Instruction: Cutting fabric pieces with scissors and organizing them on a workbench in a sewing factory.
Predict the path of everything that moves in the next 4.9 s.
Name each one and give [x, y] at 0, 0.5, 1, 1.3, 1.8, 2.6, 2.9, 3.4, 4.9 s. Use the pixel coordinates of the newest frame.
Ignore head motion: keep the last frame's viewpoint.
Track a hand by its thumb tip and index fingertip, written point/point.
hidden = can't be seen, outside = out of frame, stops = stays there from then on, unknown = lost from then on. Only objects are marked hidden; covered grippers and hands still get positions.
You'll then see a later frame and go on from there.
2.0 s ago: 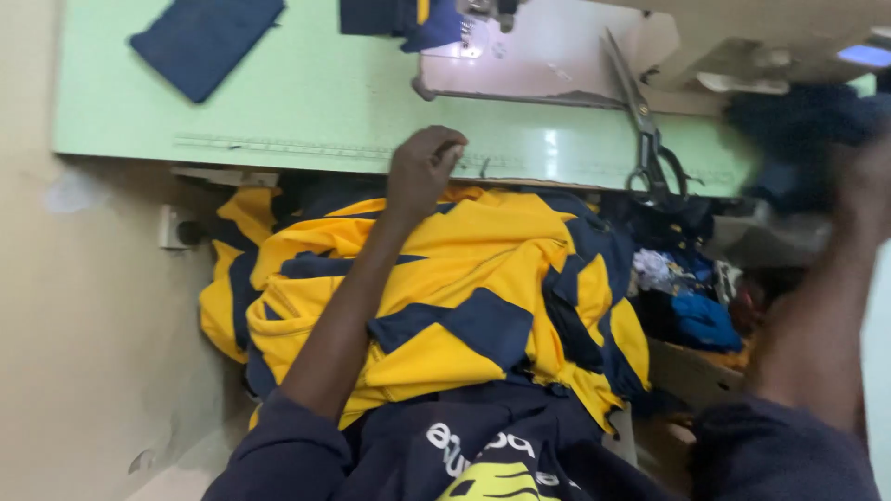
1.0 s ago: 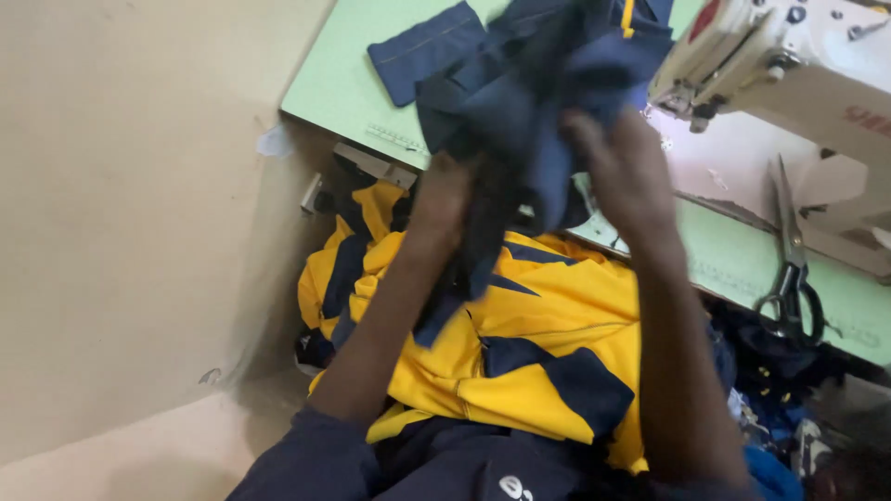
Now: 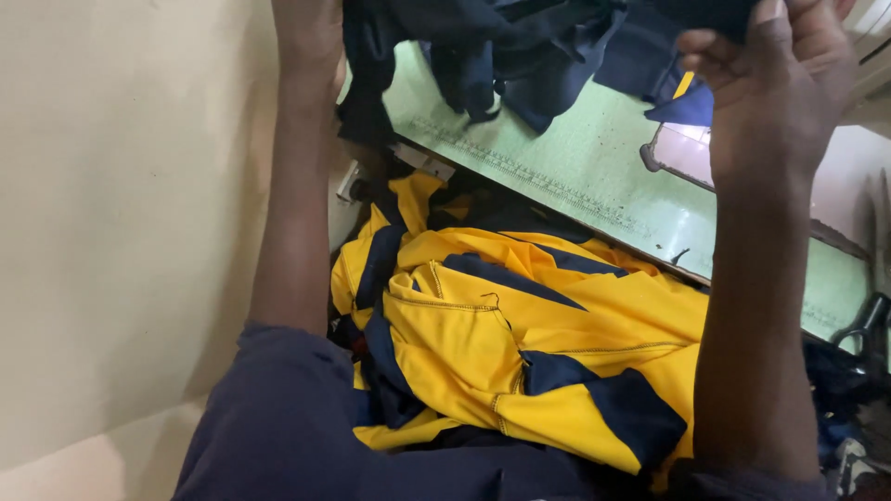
large black-handled scissors: [878, 292] [878, 292] [878, 292] [878, 292] [878, 292] [878, 292] [878, 292] [862, 294] [648, 256]
bundle of chained navy fabric pieces: [494, 49] [465, 59] [461, 48] [450, 69] [438, 67] [430, 70] [432, 72] [458, 61] [434, 58]
left hand: [393, 22]/outside [408, 55]/[395, 33] [446, 40]/[435, 24] [517, 84]/[507, 72] [582, 135]/[607, 128] [551, 97]/[559, 82] [562, 89]/[565, 92] [438, 98]/[432, 50] [627, 149]/[638, 128]
right hand: outside [544, 117]/[559, 100] [761, 192]/[785, 198] [767, 228]/[773, 223] [754, 249]/[753, 243] [723, 240]/[725, 234] [766, 265]/[773, 248] [832, 330]/[878, 322] [629, 297]/[606, 326]

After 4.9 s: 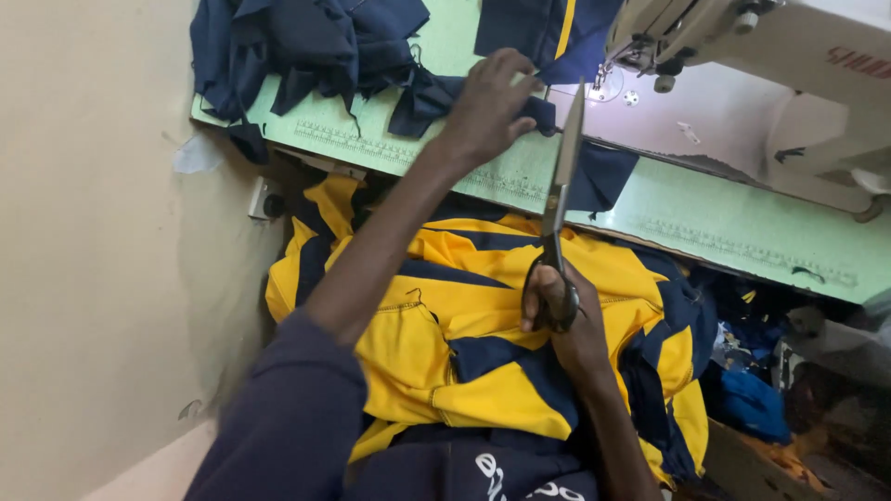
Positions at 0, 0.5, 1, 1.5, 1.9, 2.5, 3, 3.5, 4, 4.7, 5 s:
large black-handled scissors: [554, 223] [788, 163] [796, 154] [765, 199] [727, 175] [581, 258] [726, 167] [632, 153] [793, 138] [586, 259] [626, 162]
bundle of chained navy fabric pieces: [306, 49] [321, 66] [312, 65] [316, 68] [322, 64] [325, 61] [320, 65] [320, 65] [318, 64] [319, 64] [330, 68]
left hand: [530, 113]/[534, 90] [611, 81]/[594, 82] [596, 169]/[617, 134] [584, 199]/[603, 172] [519, 159]/[519, 157] [525, 152]/[525, 148] [562, 210]/[595, 170] [557, 152]/[574, 109] [514, 145]/[524, 135] [503, 150]/[502, 145] [519, 185]/[523, 184]
right hand: [544, 268]/[531, 300] [666, 198]/[683, 137] [684, 169]/[704, 161] [694, 242]/[709, 235] [689, 206]/[701, 195] [580, 283]/[557, 315] [624, 188]/[643, 189] [556, 191]/[572, 179] [717, 164]/[737, 156] [591, 295]/[562, 330] [536, 223]/[568, 220]

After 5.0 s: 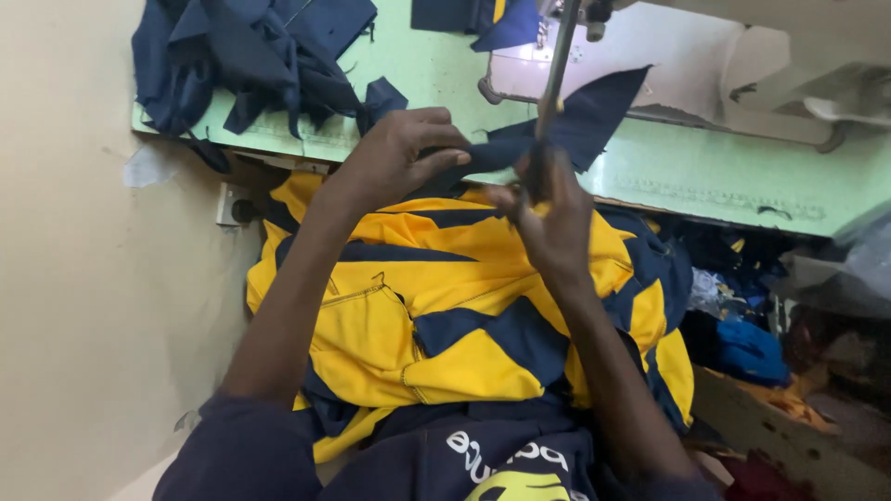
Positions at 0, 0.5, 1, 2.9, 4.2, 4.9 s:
large black-handled scissors: [548, 114] [667, 99] [502, 233] [513, 83] [481, 67] [409, 101]
bundle of chained navy fabric pieces: [248, 58] [281, 93] [285, 98] [300, 83] [269, 98] [278, 107]
left hand: [463, 155]/[467, 154] [452, 136]/[454, 116] [449, 128]/[447, 102] [287, 14]/outside [336, 164]/[344, 166] [333, 171]/[326, 159]
right hand: [481, 191]/[515, 184] [615, 136]/[628, 141] [511, 265]/[500, 299] [516, 146]/[520, 131] [470, 128]/[487, 114] [408, 164]/[420, 148]

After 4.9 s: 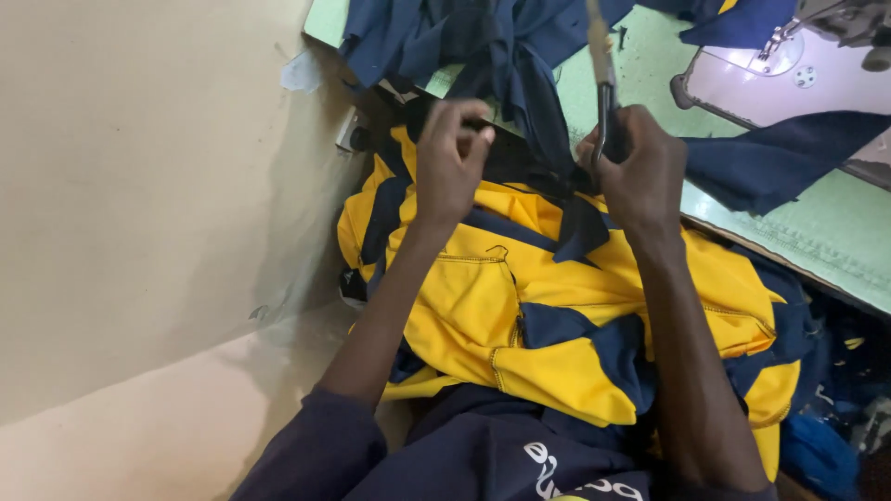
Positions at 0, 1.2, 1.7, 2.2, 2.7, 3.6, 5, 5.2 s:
large black-handled scissors: [604, 81] outside outside outside outside [746, 238] outside outside
bundle of chained navy fabric pieces: [466, 49] [501, 6] outside outside [506, 20] [486, 3] outside outside
curved triangular navy fabric piece: [759, 174] [759, 174] [759, 174] [759, 174] [759, 174] [759, 174] [759, 174] [796, 177]
curved triangular navy fabric piece: [787, 156] [787, 156] [787, 156] [787, 156] [787, 156] [787, 156] [852, 160] [855, 166]
right hand: [572, 148]/[594, 135] [752, 27]/[777, 26] outside [836, 28]/outside [871, 233]/outside [702, 298]/[685, 342] [864, 233]/outside [803, 188]/[828, 164]

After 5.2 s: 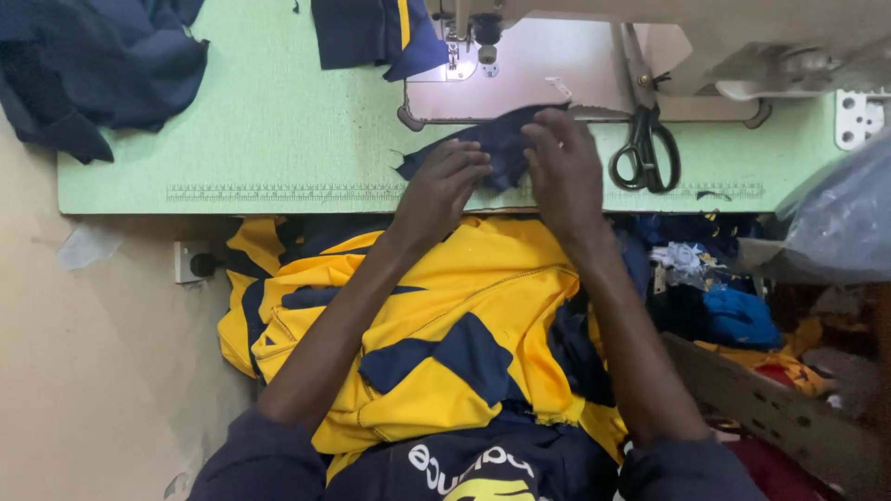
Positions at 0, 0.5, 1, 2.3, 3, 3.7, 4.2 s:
curved triangular navy fabric piece: [494, 153] [351, 147] [272, 137] [248, 152] stops
curved triangular navy fabric piece: [504, 136] [342, 140] [219, 135] [185, 131] [407, 151] [394, 131] [389, 131]
left hand: [477, 184]/[491, 169] [311, 158]/[338, 150] [257, 154]/[254, 137] [182, 80]/[207, 82] [409, 129]/[408, 87] [362, 93]/[366, 93] [361, 106]/[366, 87]
right hand: [530, 149]/[526, 127] [408, 179]/[389, 166] [314, 149]/[305, 139] [308, 114]/[310, 116] [470, 164]/[471, 155] [460, 112]/[460, 110] [447, 128]/[454, 129]

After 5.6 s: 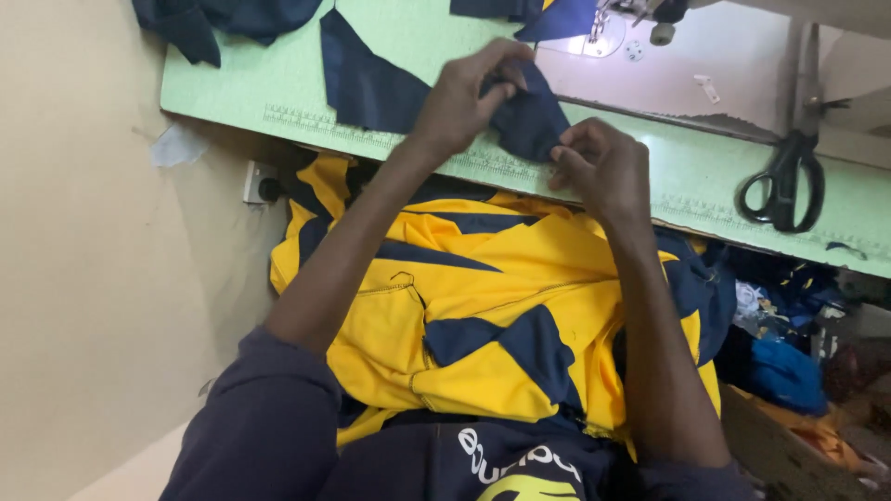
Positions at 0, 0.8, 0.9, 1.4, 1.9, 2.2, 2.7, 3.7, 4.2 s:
curved triangular navy fabric piece: [365, 86] [365, 86] [365, 86] [365, 86] [365, 86] [365, 86] [365, 86] [380, 81] [472, 114]
curved triangular navy fabric piece: [529, 114] [558, 92] [555, 95] [549, 92] [550, 94] [533, 78] [532, 99] stops
left hand: [511, 88]/[533, 57] [532, 26]/outside [526, 43]/[538, 13] [519, 59]/[550, 17] unknown
right hand: [552, 148]/[560, 150] [598, 133]/[600, 141] [594, 140]/[593, 149] [578, 145]/[589, 157] [573, 147]/[595, 155] [580, 152]/[595, 136] [544, 204]/[569, 144] [431, 79]/[416, 69] [531, 166]/[540, 163]

